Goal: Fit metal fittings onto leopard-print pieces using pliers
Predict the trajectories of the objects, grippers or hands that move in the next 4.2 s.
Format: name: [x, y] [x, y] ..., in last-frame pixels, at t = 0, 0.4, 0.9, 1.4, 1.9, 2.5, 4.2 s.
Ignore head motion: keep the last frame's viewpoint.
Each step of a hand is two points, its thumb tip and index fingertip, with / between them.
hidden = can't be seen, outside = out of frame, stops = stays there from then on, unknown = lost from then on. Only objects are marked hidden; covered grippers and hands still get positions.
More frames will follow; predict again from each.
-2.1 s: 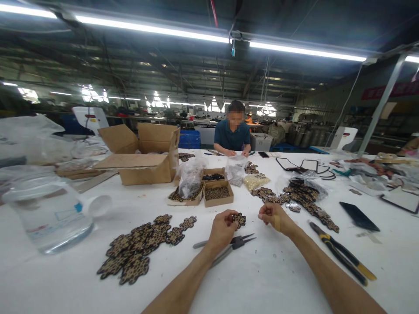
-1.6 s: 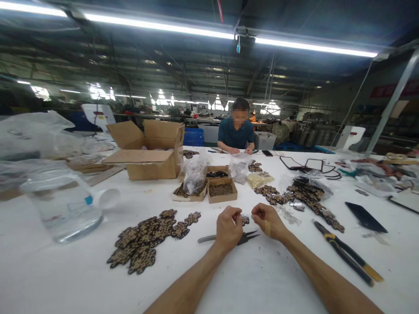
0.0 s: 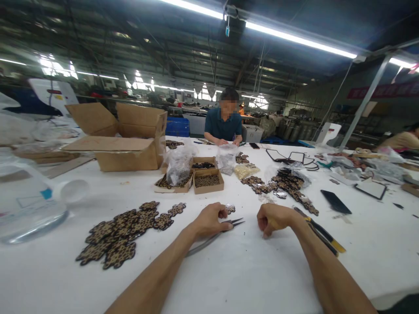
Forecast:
grey-handled pliers: [225, 227] [225, 227] [225, 227] [225, 227] [225, 227] [225, 232] [209, 217]
left hand: [231, 226]/[228, 218] [231, 227]/[228, 219] [232, 217]/[232, 215] [232, 215]/[232, 215] [217, 204]/[217, 207] [220, 225]/[219, 212] [204, 202]/[207, 206]
right hand: [265, 236]/[264, 230] [266, 235]/[261, 234] [242, 218]/[242, 215] [231, 214]/[235, 209] [236, 232]/[232, 222] [237, 237]/[233, 228] [204, 247]/[203, 236]

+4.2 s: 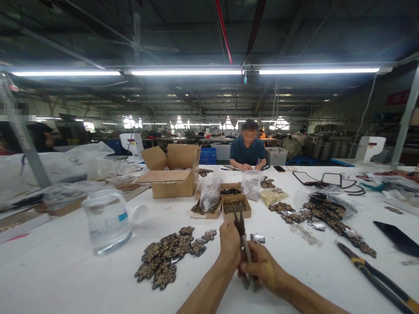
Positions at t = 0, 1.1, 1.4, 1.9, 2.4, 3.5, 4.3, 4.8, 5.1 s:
grey-handled pliers: [243, 239] [251, 245] [252, 243] [250, 250] stops
left hand: [237, 224]/[240, 228] [235, 217]/[233, 220] [237, 217]/[235, 221] [240, 218]/[238, 222] [240, 217]/[238, 220] [241, 217]/[239, 220] [241, 216]/[241, 219] [240, 219]/[240, 215] [239, 219]/[238, 215]
right hand: [241, 269]/[239, 258] [259, 272]/[246, 248] [265, 273]/[247, 244] [265, 278]/[247, 252] [264, 275]/[247, 253] [261, 276]/[249, 253] [257, 272]/[248, 250] [255, 274]/[247, 251] [253, 276]/[245, 254]

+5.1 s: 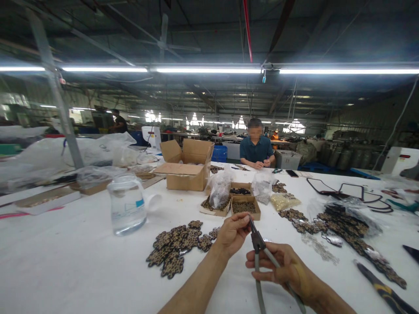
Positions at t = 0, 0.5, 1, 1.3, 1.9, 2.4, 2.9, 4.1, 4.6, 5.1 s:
grey-handled pliers: [260, 249] [260, 249] [261, 250] [260, 251] [258, 253] [258, 255] [256, 257] [256, 248] [282, 228] [281, 223]
left hand: [250, 218]/[249, 215] [249, 217]/[249, 215] [249, 218]/[248, 214] [248, 217]/[248, 213] [250, 218]/[247, 216] [249, 221]/[246, 220] [249, 223]/[248, 224] [250, 214]/[252, 217] [300, 272]/[280, 241] [281, 252]/[271, 237]
right hand: [265, 281]/[256, 256] [268, 282]/[256, 257] [271, 282]/[257, 257] [271, 283]/[256, 256] [272, 285]/[254, 257] [273, 285]/[254, 258] [267, 283]/[254, 260] [266, 271]/[258, 254] [281, 241]/[278, 226] [280, 255]/[269, 237]

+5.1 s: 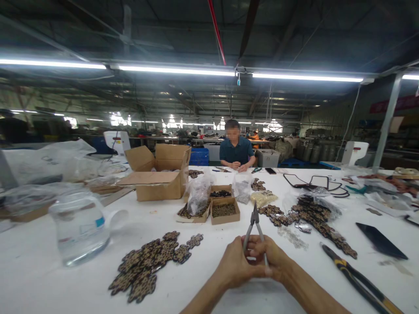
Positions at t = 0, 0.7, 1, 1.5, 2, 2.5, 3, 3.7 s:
grey-handled pliers: [255, 225] [224, 257] [224, 260] [225, 259] [227, 257] [233, 244] [233, 243] [236, 236]
left hand: [255, 254]/[246, 241] [221, 218]/[219, 227] [213, 219]/[222, 225] [213, 219]/[223, 225] [214, 220]/[224, 225] [205, 215]/[224, 220] [205, 213]/[225, 220] [217, 221]/[218, 219]
right hand: [253, 258]/[243, 242] [238, 299]/[220, 296] [239, 307]/[218, 301] [239, 307]/[217, 302] [238, 301]/[220, 293] [248, 271]/[243, 246] [250, 262]/[245, 242] [255, 258]/[252, 233]

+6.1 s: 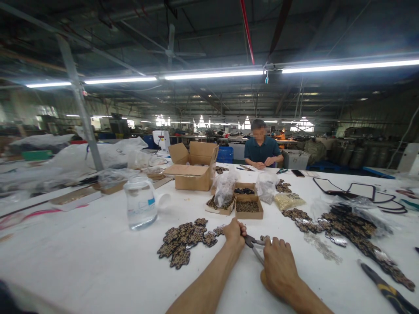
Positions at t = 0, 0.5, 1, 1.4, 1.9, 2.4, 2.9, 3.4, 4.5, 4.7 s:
grey-handled pliers: [254, 243] [254, 244] [254, 244] [256, 243] [256, 243] [258, 241] [264, 231] [265, 228] [319, 207] [317, 207]
right hand: [273, 268]/[269, 247] [273, 267]/[268, 247] [275, 269]/[269, 248] [274, 269]/[269, 246] [273, 269]/[269, 246] [276, 267]/[272, 246] [286, 255]/[280, 233] [287, 248]/[282, 225] [327, 227]/[334, 211] [327, 228]/[333, 213]

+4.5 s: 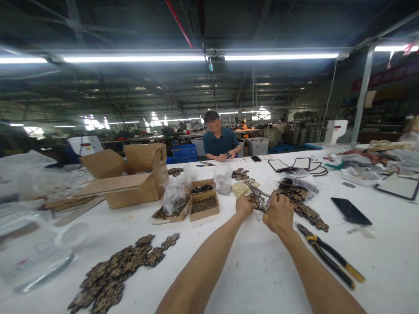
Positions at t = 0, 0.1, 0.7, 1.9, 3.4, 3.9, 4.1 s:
grey-handled pliers: [262, 195] [260, 196] [249, 206] [233, 225] stops
leopard-print bear-shaped piece: [253, 201] [247, 200] [213, 223] [191, 224] [194, 225] [189, 220] [188, 222]
right hand: [269, 213]/[273, 195] [269, 213]/[273, 197] [262, 223]/[261, 207] [246, 249]/[229, 228] [243, 247]/[231, 226] stops

